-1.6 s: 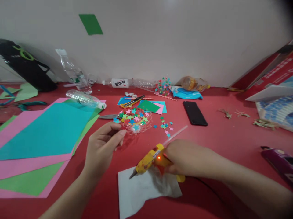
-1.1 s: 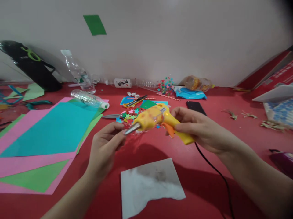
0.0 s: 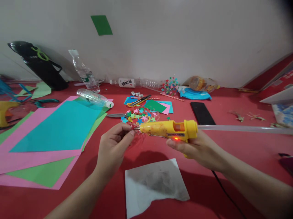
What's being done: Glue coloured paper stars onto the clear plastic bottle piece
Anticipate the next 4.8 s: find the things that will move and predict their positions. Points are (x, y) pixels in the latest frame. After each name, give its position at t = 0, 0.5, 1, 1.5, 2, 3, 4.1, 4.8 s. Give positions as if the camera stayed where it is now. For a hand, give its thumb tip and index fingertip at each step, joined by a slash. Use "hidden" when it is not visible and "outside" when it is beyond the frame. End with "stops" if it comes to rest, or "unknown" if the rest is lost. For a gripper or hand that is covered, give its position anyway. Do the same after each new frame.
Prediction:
yellow hot glue gun: (173, 130) (173, 130) (173, 130) (172, 130) (166, 136) (163, 157) stops
clear plastic bottle piece with stars: (139, 117) (139, 117) (139, 117) (139, 117) (139, 117) (139, 117) (137, 120) (145, 119)
red paper star: (135, 128) (135, 129) (135, 129) (135, 128) (122, 119) (150, 148) hidden hidden
left hand: (134, 131)/(133, 134) (135, 131)/(134, 134) (135, 132)/(134, 134) (135, 131)/(133, 134) (120, 121)/(119, 124) (150, 148)/(147, 151) (138, 134)/(140, 126) (152, 132)/(155, 128)
right hand: (164, 141)/(160, 140) (163, 141)/(156, 135) (163, 141)/(155, 133) (163, 140)/(156, 134) (163, 151)/(160, 145) (159, 149)/(159, 152) (154, 127)/(154, 130) (166, 129)/(167, 132)

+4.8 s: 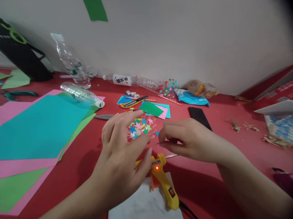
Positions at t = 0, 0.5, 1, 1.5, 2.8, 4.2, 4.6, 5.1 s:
left hand: (146, 145)/(150, 141) (141, 144)/(146, 137) (140, 144)/(146, 140) (137, 142)/(143, 138) (143, 144)/(147, 144) (140, 144)/(147, 144) stops
right hand: (163, 141)/(164, 145) (166, 140)/(165, 146) (164, 143)/(163, 148) (157, 144)/(157, 148) (153, 143)/(155, 146) (151, 144)/(152, 147) (150, 144)/(149, 143) (150, 144)/(150, 146)

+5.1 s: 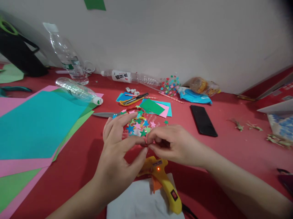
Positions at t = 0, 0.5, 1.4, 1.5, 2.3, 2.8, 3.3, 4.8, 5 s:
left hand: (141, 143)/(147, 145) (140, 142)/(146, 144) (138, 139)/(145, 142) (138, 139)/(144, 141) (139, 143)/(146, 142) (135, 143)/(142, 140) (128, 133)/(138, 124) (131, 150)/(129, 165) (136, 154)/(133, 168)
right hand: (151, 144)/(151, 146) (151, 144)/(149, 144) (151, 141)/(149, 143) (151, 141)/(149, 143) (152, 140)/(149, 141) (152, 141)/(149, 142) (150, 145)/(148, 147) (174, 138)/(174, 139) (171, 140)/(172, 142)

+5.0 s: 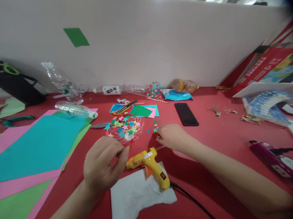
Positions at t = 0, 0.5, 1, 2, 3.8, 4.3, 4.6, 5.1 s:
yellow hot glue gun: (150, 162) (150, 162) (150, 162) (147, 160) (159, 139) (162, 140) stops
pink paper star: (158, 136) (153, 141) (143, 150) (111, 132) (145, 153) (124, 136) stops
left hand: (126, 148)/(124, 157) (137, 154)/(135, 164) (141, 153)/(144, 158) (109, 134)/(112, 139) (140, 156)/(142, 163) (121, 139)/(123, 142) (119, 137)/(121, 144) (119, 139)/(122, 144)
right hand: (160, 136)/(162, 137) (162, 136)/(159, 138) (147, 150)/(148, 156) (153, 169)/(160, 168) (149, 150)/(151, 143) (151, 151)/(151, 153) (151, 153)/(158, 154) (149, 154)/(162, 157)

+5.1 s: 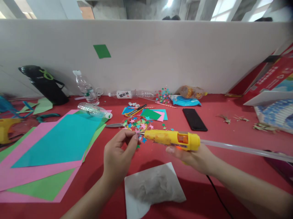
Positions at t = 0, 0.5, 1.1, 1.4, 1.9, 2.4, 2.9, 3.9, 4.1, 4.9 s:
yellow hot glue gun: (174, 139) (174, 139) (174, 140) (165, 145) (160, 159) (163, 160) stops
clear plastic bottle piece with stars: (137, 125) (137, 125) (137, 125) (137, 125) (137, 125) (133, 130) (134, 126) (138, 125) (140, 126) (141, 128)
pink paper star: (139, 133) (138, 133) (141, 135) (119, 119) (118, 118) (121, 121) (118, 126) hidden hidden (144, 140)
left hand: (136, 135)/(138, 140) (136, 136)/(138, 140) (139, 141)/(142, 143) (117, 122)/(119, 125) (118, 120)/(118, 120) (120, 123)/(119, 123) (118, 125)/(118, 125) (139, 139)/(140, 134) (143, 144)/(145, 134) (140, 146)/(144, 139)
right hand: (163, 148)/(174, 152) (163, 148)/(173, 152) (164, 148)/(171, 151) (166, 166)/(159, 163) (159, 165)/(175, 172) (143, 140)/(145, 125) (142, 130)/(145, 119) (158, 126)/(158, 129) (157, 136)/(157, 140) (147, 140)/(148, 145)

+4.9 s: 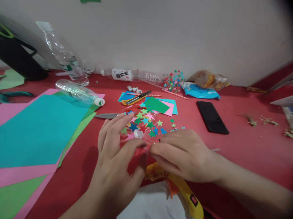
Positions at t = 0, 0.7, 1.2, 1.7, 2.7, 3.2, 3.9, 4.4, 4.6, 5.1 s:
pink paper star: (148, 148) (148, 148) (147, 147) (146, 143) (147, 142) (147, 142) (149, 141) (143, 146) (142, 145) (147, 148)
left hand: (142, 155)/(149, 147) (140, 155)/(150, 148) (139, 150)/(148, 146) (139, 145)/(141, 145) (142, 143)/(143, 144) (139, 144)/(144, 145) (140, 147)/(146, 141) (129, 135)/(134, 120) (132, 136)/(138, 123) (119, 131)/(118, 135)
right hand: (155, 151)/(154, 155) (155, 149)/(156, 156) (154, 148)/(152, 152) (156, 146)/(153, 147) (157, 146)/(153, 147) (157, 146)/(154, 148) (160, 144)/(157, 147) (153, 149)/(150, 150) (153, 145)/(148, 143) (179, 118)/(176, 117)

